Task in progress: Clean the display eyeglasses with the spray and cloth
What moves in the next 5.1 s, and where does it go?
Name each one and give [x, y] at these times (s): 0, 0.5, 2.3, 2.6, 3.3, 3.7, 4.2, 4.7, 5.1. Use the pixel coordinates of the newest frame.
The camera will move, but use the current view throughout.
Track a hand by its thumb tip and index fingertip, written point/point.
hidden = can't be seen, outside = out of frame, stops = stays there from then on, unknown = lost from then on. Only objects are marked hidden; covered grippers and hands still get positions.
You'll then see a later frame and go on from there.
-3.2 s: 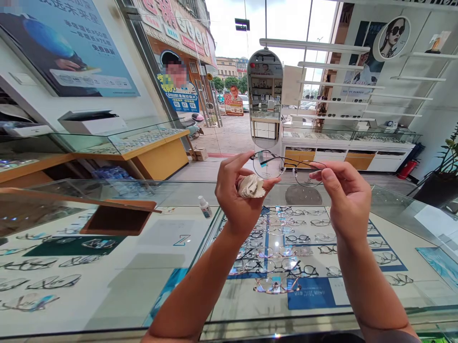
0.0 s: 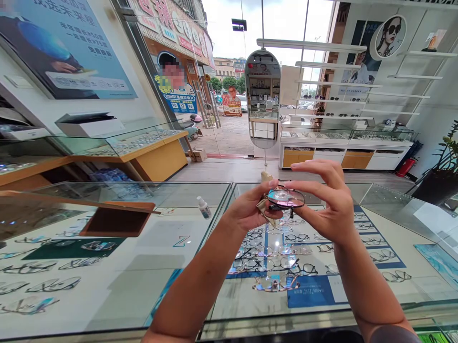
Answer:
black round-frame eyeglasses: [285, 198] [298, 189] hidden hidden hidden hidden hidden hidden hidden
thin light metal-frame eyeglasses: hidden hidden hidden [285, 222] [287, 196] [281, 196] [273, 201] [274, 201] [268, 213]
beige cleaning cloth: [266, 184] [255, 180] hidden hidden hidden [246, 208] [256, 213] [257, 212] [257, 216]
left hand: [278, 179]/[277, 191] [272, 181]/[266, 182] unknown
right hand: [288, 197]/[280, 187] [307, 187]/[300, 189] [274, 234]/[277, 236] [278, 222]/[277, 225] [299, 199]/[292, 198] [296, 200]/[288, 199] [289, 206]/[280, 206] [283, 212]/[276, 204] [273, 229]/[263, 217]

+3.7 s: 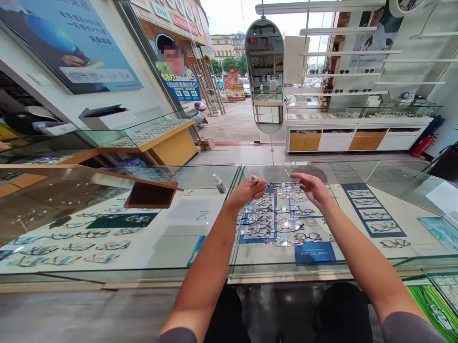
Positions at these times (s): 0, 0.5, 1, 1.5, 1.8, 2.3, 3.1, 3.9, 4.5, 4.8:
thin light metal-frame eyeglasses: [286, 172] [279, 176] [280, 176] [275, 187] [278, 183] [279, 180] [300, 170] [283, 178] [279, 182] [279, 181]
beige cleaning cloth: [255, 180] [262, 187] [262, 191] [261, 195] [260, 190] [263, 188] [260, 189] [257, 188] [251, 186] [249, 187]
left hand: [270, 181]/[257, 191] [278, 184]/[273, 190] [277, 184]/[271, 187] [276, 184]/[270, 193] [278, 184]/[272, 189] [284, 187]/[276, 190] [275, 183]/[268, 186] [276, 186]/[266, 192] [272, 182]/[265, 187] [271, 180]/[265, 184]
right hand: [300, 175]/[293, 175] [294, 181]/[286, 181] [288, 186]/[282, 179] [279, 201]/[270, 191] [285, 191]/[280, 188] [282, 188]/[283, 191] [302, 172]/[303, 175] [288, 195]/[285, 198] [287, 189]/[285, 191] [283, 193]/[284, 196]

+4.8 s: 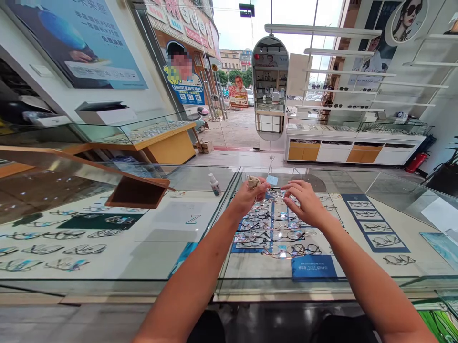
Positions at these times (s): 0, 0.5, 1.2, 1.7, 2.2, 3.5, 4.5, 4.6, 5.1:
thin light metal-frame eyeglasses: [281, 186] [282, 189] [296, 175] [299, 175] [301, 174] [285, 194] [296, 185] stops
beige cleaning cloth: [253, 183] [253, 184] [251, 196] [245, 199] stops
small spray bottle: [214, 185] [214, 185] [214, 185] [211, 178] [207, 170] [267, 191] [216, 176] [214, 175] [211, 184]
left hand: [272, 183]/[264, 187] [271, 186]/[263, 191] [249, 188]/[249, 186] unknown
right hand: [284, 198]/[284, 202] [278, 206]/[280, 210] [289, 187]/[290, 192] [295, 181]/[298, 186] [298, 178]/[298, 183] [283, 194]/[282, 197] [296, 183]/[293, 185] stops

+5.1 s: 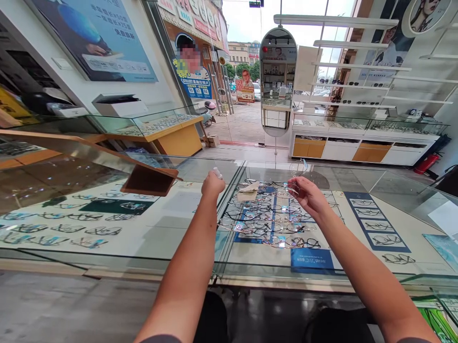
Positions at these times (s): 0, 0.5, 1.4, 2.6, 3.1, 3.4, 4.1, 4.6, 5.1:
thin light metal-frame eyeglasses: [297, 181] [298, 180] [299, 179] [295, 185] [295, 185] [294, 185] [287, 189] [290, 184] [290, 184]
beige cleaning cloth: [248, 191] [248, 191] hidden [290, 191] [292, 192] [290, 192] [284, 191] [287, 194] [285, 191]
left hand: [224, 183]/[218, 174] [238, 174]/[240, 169] unknown
right hand: [296, 178]/[294, 181] [296, 178]/[295, 180] [297, 177]/[295, 180] [293, 180]/[292, 181] [293, 180]/[291, 185] [292, 182]/[291, 186] [290, 184]/[283, 184] [291, 182]/[290, 185] [289, 183]/[291, 187]

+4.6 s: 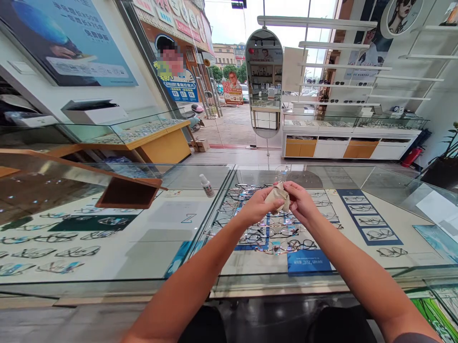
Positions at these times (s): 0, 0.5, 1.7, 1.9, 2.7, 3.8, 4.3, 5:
thin light metal-frame eyeglasses: [282, 187] [282, 186] [276, 189] [277, 188] [276, 188] [275, 192] [273, 195] [276, 191]
beige cleaning cloth: [278, 198] [275, 195] [269, 184] stops
left hand: [288, 200]/[284, 199] [279, 184]/[282, 196] [273, 184]/[275, 181] [278, 188]/[276, 182] [274, 183]/[276, 182] [269, 183]/[275, 188] [277, 187]/[273, 187] [278, 188]/[277, 185]
right hand: [282, 184]/[282, 188] [281, 186]/[283, 190] [276, 190]/[281, 197] [278, 191]/[283, 198] [277, 191]/[278, 197] [277, 195]/[278, 199] [272, 199]/[272, 203] [276, 193]/[278, 197]

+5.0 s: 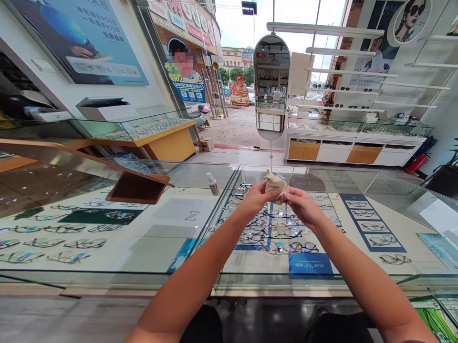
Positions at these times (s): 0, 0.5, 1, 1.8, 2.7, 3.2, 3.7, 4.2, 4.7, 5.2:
thin light metal-frame eyeglasses: [281, 192] [277, 195] [276, 189] [282, 186] [279, 185] [286, 142] [290, 142] [300, 137] [296, 135] [292, 133]
beige cleaning cloth: [274, 186] [271, 186] [259, 180] [263, 186] [258, 184] [236, 140] [241, 147] [246, 146] stops
left hand: [283, 189]/[282, 186] [283, 186]/[277, 191] [260, 169]/[264, 174] [274, 184]/[273, 172] [282, 189]/[266, 174] [282, 155]/[249, 124] [275, 152]/[259, 132] [280, 153]/[269, 122] [284, 141]/[267, 124] [286, 139]/[265, 122]
right hand: [281, 194]/[282, 199] [276, 200]/[277, 204] [287, 189]/[287, 194] [295, 187]/[296, 193] [303, 176]/[290, 184] [301, 160]/[306, 129] [304, 163]/[311, 136] [316, 155]/[324, 128] [315, 153]/[324, 125] [318, 147]/[324, 125]

